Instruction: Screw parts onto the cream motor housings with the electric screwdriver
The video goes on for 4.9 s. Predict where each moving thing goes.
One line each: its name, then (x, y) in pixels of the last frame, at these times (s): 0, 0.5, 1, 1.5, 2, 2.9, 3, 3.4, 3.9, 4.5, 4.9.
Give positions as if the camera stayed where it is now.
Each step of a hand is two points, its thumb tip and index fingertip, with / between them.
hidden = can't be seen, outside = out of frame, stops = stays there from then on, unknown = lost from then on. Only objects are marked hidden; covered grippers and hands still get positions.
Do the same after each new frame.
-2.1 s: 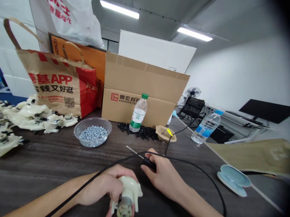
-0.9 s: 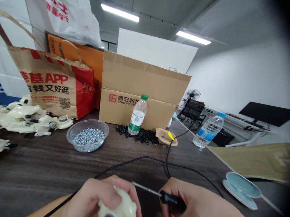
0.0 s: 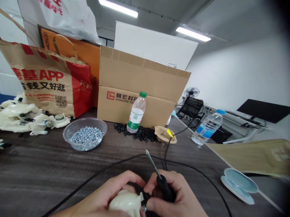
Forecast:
cream motor housing: (127, 205) (125, 202) (113, 169) (111, 166) (111, 166) (111, 164) (111, 166) stops
black-handled screwdriver: (161, 179) (159, 181) (157, 166) (154, 169) (152, 169) (149, 167) (149, 169) (151, 171) (148, 174) stops
small black plastic clip with screw: (145, 201) (142, 199) (123, 150) (120, 146) (119, 146) (118, 144) (118, 145) stops
left hand: outside/(145, 188) outside/(149, 192) (125, 167)/(125, 146) (122, 162)/(120, 142) (123, 160)/(121, 142) (120, 158)/(118, 140) (121, 161)/(119, 140) (122, 163)/(120, 143) (121, 160)/(119, 142) (118, 159)/(118, 142) (120, 161)/(118, 142)
right hand: (144, 202)/(147, 195) (145, 200)/(154, 196) (158, 174)/(151, 163) (159, 173)/(150, 163) (158, 174)/(150, 164) (158, 176)/(149, 168) (154, 176)/(151, 173) (155, 178)/(151, 171) (152, 181)/(148, 177) (154, 180)/(151, 175) (154, 177)/(149, 181)

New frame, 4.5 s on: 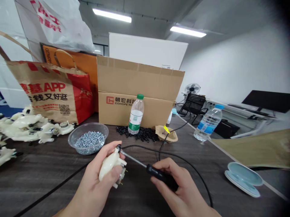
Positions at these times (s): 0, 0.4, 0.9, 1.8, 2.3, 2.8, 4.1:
cream motor housing: (112, 168) (113, 168) (112, 169) (112, 169) (114, 171) (113, 170) (130, 189)
black-handled screwdriver: (151, 169) (150, 171) (149, 172) (150, 170) (150, 172) (149, 173) (152, 180)
small black plastic clip with screw: (119, 148) (119, 148) (118, 149) (119, 149) (120, 150) (119, 149) (147, 190)
left hand: (119, 160)/(119, 144) (120, 161)/(119, 144) (120, 162)/(118, 143) (121, 162)/(119, 143) (122, 165)/(122, 145) (124, 163)/(119, 145) (136, 169)/(136, 175)
right hand: (155, 178)/(152, 174) (154, 174)/(150, 179) (157, 174)/(149, 174) (157, 176)/(150, 175) (154, 174)/(148, 176) (155, 176)/(148, 174) (149, 186)/(145, 174)

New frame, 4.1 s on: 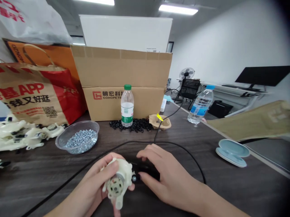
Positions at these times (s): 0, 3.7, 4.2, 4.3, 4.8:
black-handled screwdriver: (144, 167) (136, 191) (151, 179) (152, 175) (143, 171)
right hand: (141, 174)/(137, 163) (135, 171)/(137, 181) (144, 166)/(141, 164) (146, 164)/(141, 161) (145, 145)/(142, 143)

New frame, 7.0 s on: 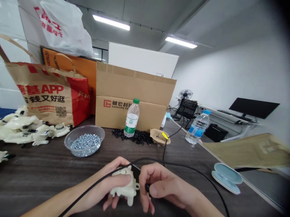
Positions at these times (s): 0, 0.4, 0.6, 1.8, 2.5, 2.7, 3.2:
cream motor housing: (124, 184) (124, 192) (126, 186) (128, 187) (124, 188) (123, 187) (123, 190)
small black plastic clip: (148, 188) (136, 182) (137, 181) (142, 171) (139, 172) (139, 171) (135, 177)
left hand: (133, 173)/(131, 172) outside/(132, 168) (134, 204)/(136, 185) (129, 186)/(134, 185) (128, 200)/(127, 166) (130, 203)/(129, 171) outside/(132, 172)
right hand: (148, 193)/(142, 189) (135, 183)/(136, 184) (136, 176)/(136, 180) (139, 177)/(138, 172) (136, 174)/(137, 171) (136, 173)/(137, 169) (134, 178)/(132, 178)

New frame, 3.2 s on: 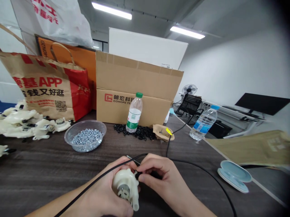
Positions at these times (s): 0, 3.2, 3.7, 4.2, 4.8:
cream motor housing: (126, 188) hidden hidden (127, 197) (128, 201)
small black plastic clip: (138, 175) hidden hidden (141, 185) (143, 187)
right hand: (137, 177)/(135, 176) (86, 137)/(89, 134) (108, 124)/(101, 127) (154, 191)/(149, 202) (143, 192)/(142, 199)

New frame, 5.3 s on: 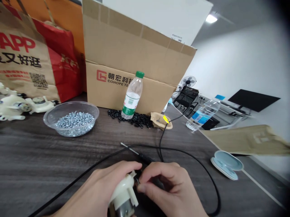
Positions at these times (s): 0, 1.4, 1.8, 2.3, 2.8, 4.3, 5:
cream motor housing: (123, 197) (125, 200) (123, 200) (123, 203) (123, 197) (124, 190) (123, 194)
small black plastic clip: (137, 177) (141, 188) (141, 188) hidden hidden (138, 172) (138, 179)
small silver screw: (138, 181) (141, 195) (140, 194) (138, 193) hidden (138, 178) (138, 183)
left hand: (130, 208)/(146, 171) (124, 214)/(147, 163) outside/(144, 161) outside/(158, 188) outside/(149, 183) (117, 206)/(143, 166) (114, 205)/(142, 170)
right hand: (136, 182)/(138, 189) (136, 205)/(131, 185) (140, 194)/(130, 182) (130, 195)/(133, 171) (150, 191)/(138, 192) (136, 182)/(139, 177) (136, 183)/(135, 180)

